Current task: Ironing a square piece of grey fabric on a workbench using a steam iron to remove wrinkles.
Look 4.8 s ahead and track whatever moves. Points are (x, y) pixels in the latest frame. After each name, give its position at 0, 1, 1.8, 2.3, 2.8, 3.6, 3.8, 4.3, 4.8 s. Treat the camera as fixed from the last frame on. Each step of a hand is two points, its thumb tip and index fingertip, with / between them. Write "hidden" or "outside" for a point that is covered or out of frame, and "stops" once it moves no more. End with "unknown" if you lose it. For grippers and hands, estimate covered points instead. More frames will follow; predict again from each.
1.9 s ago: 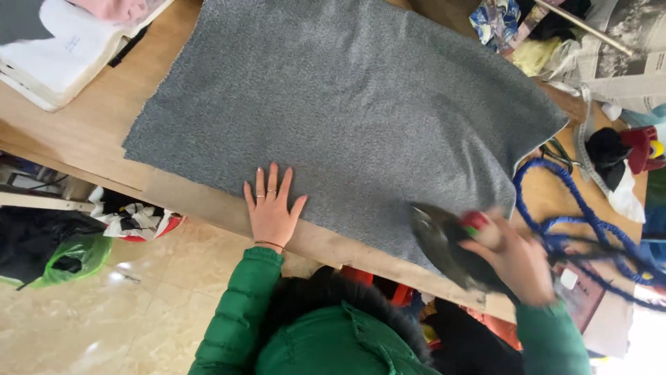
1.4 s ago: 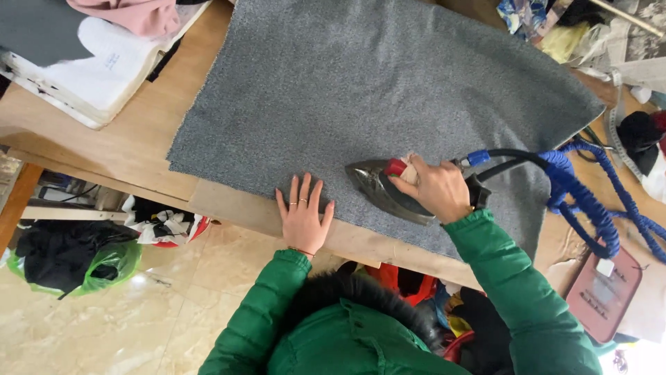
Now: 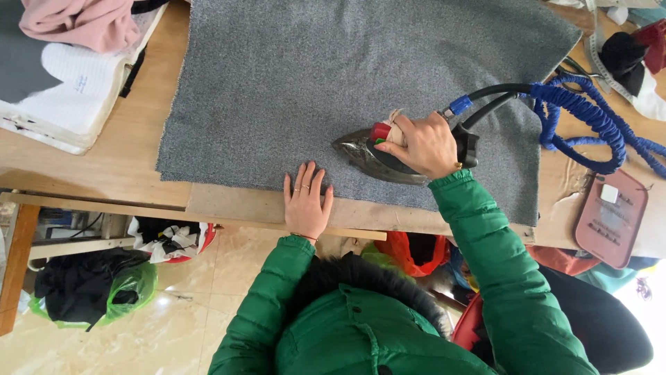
steam iron with red handle: (401, 151) (413, 176) (414, 176) (415, 176) (402, 153) (380, 130) stops
right hand: (378, 144)/(399, 126) (391, 175)/(410, 154) (389, 176)/(410, 156) (389, 175)/(410, 156) (372, 145)/(393, 126) (351, 119)/(371, 100) (349, 119)/(372, 103) (349, 120)/(372, 101) (345, 122)/(369, 95)

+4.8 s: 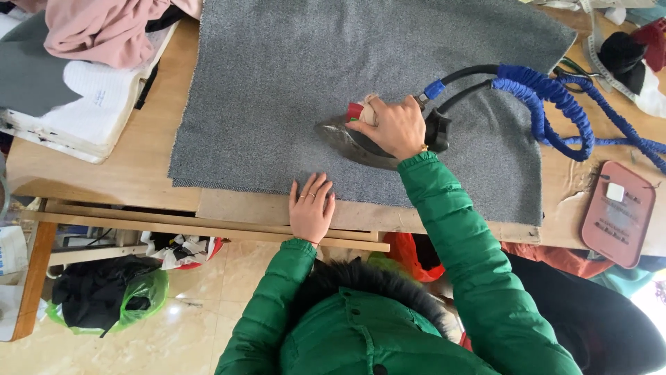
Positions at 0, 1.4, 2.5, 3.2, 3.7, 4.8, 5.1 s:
steam iron with red handle: (380, 133) (339, 145) (352, 136) (341, 145) (344, 141) (345, 145) (344, 149)
blue fabric-covered hose: (560, 109) (560, 109) (560, 109) (531, 144) (590, 83) (464, 18) (464, 18)
left hand: (333, 193)/(332, 183) (289, 193)/(283, 188) (383, 149)/(371, 131) (359, 144)/(351, 149) (364, 140)/(356, 145) (370, 186)/(349, 158) (347, 218)/(327, 187)
right hand: (347, 126)/(370, 99) (308, 136)/(329, 119) (586, 158)/(601, 149) (626, 156)/(630, 145) outside (501, 69)/(505, 43) (345, 168)/(340, 130)

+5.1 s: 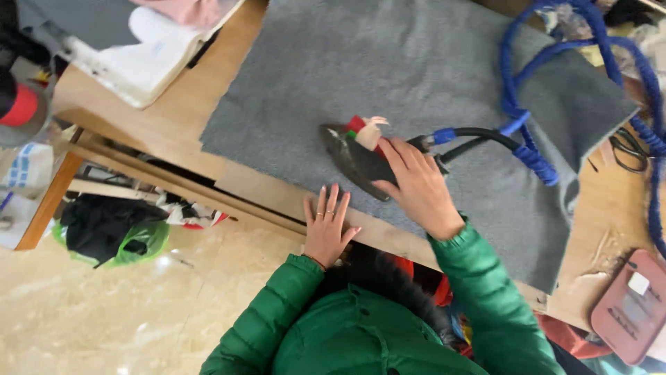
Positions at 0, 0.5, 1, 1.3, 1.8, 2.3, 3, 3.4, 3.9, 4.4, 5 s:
steam iron with red handle: (377, 161) (381, 155) (380, 179) (384, 187) (385, 187) (386, 186) (386, 186) (384, 186) (387, 185) (384, 185) (376, 180)
wooden workbench drawer: (229, 206) (229, 206) (229, 206) (224, 208) (235, 195) (235, 185) hidden hidden hidden hidden hidden
left hand: (360, 229)/(349, 193) (351, 241)/(352, 205) (344, 247)/(351, 211) (344, 263)/(346, 220) (332, 240)/(339, 216) (336, 230)/(337, 211) (301, 132)/(291, 107) (239, 115)/(226, 96) (312, 206)/(296, 178) (321, 234)/(315, 197) (324, 242)/(319, 199)
right hand: (373, 181)/(381, 143) (342, 134)/(372, 131) (340, 166)/(369, 157) (348, 179)/(370, 160) (348, 179)/(370, 157) (348, 178)/(369, 158) (349, 177)/(369, 156) (349, 176)/(369, 156) (349, 175)/(371, 154) (353, 181)/(367, 163) (344, 175)/(366, 164)

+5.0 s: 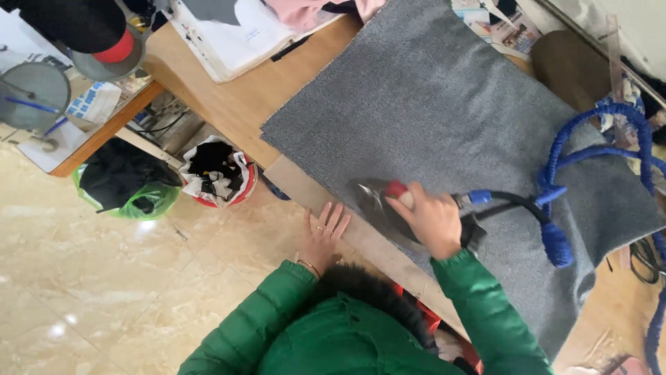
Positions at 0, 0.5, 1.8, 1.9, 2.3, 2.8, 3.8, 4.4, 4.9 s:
steam iron with red handle: (411, 216) (374, 182) (373, 182) (373, 182) (373, 181) (411, 226) (399, 168) stops
left hand: (340, 258)/(349, 216) (339, 256)/(348, 215) (338, 254)/(349, 214) (338, 254)/(349, 214) (337, 253)/(348, 213) (337, 254)/(348, 214) (347, 222)/(367, 206) (356, 221)/(371, 207) (354, 222)/(370, 207)
right hand: (389, 203)/(412, 198) (344, 164)/(371, 160) (345, 168)/(366, 150) (344, 168)/(366, 150) (344, 166)/(366, 152) (384, 210)/(410, 208) (370, 146)/(398, 146) (371, 147)/(397, 140) (371, 147)/(397, 138)

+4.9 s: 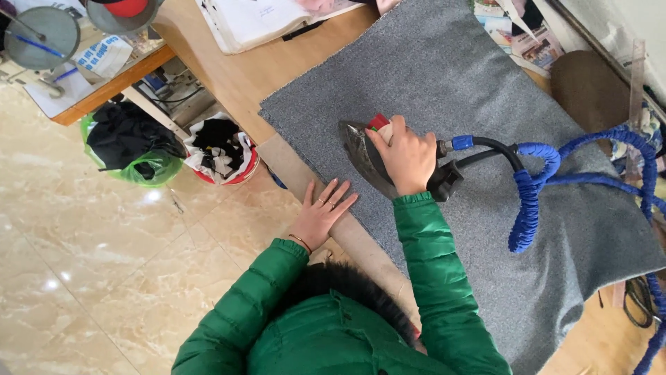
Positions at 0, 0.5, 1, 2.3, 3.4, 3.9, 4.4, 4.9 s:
steam iron with red handle: (393, 159) (394, 157) (368, 153) (315, 109) (336, 90) (337, 89) (340, 116) (369, 123)
left hand: (342, 209)/(360, 195) (335, 218)/(360, 200) (295, 204)/(312, 182) (288, 197)/(303, 183) (307, 198)/(329, 177) (311, 197)/(329, 179) (310, 195)/(328, 181) (322, 181)/(335, 166)
right hand: (368, 133)/(396, 127) (371, 130)/(398, 122) (346, 139)/(370, 126) (293, 95)/(315, 82) (315, 70)/(340, 61) (315, 67)/(338, 56) (321, 93)/(345, 97) (347, 106)/(372, 99)

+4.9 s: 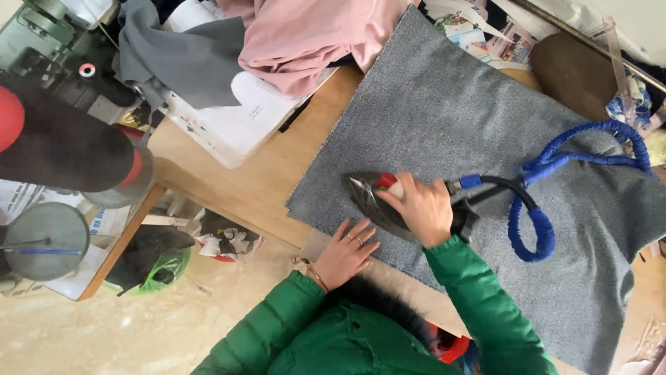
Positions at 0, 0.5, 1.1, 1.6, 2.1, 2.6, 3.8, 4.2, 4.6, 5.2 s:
steam iron with red handle: (406, 207) (374, 152) (376, 153) (380, 149) (421, 196) (443, 263) (412, 130) stops
left hand: (370, 261)/(377, 244) (379, 233)/(377, 201) (379, 232)/(377, 201) (379, 232)/(376, 201) (373, 225)/(369, 199) (372, 223)/(365, 201) (372, 224)/(364, 202) (372, 224)/(364, 202) (373, 224)/(365, 203) (356, 213)/(352, 203)
right hand: (377, 196)/(400, 182) (345, 140)/(370, 130) (345, 141)/(366, 127) (349, 138)/(372, 121) (394, 183)/(419, 171) (421, 256)/(442, 242) (382, 102)/(413, 102) (384, 102)/(411, 96) (385, 102)/(411, 94) (386, 110)/(410, 97)

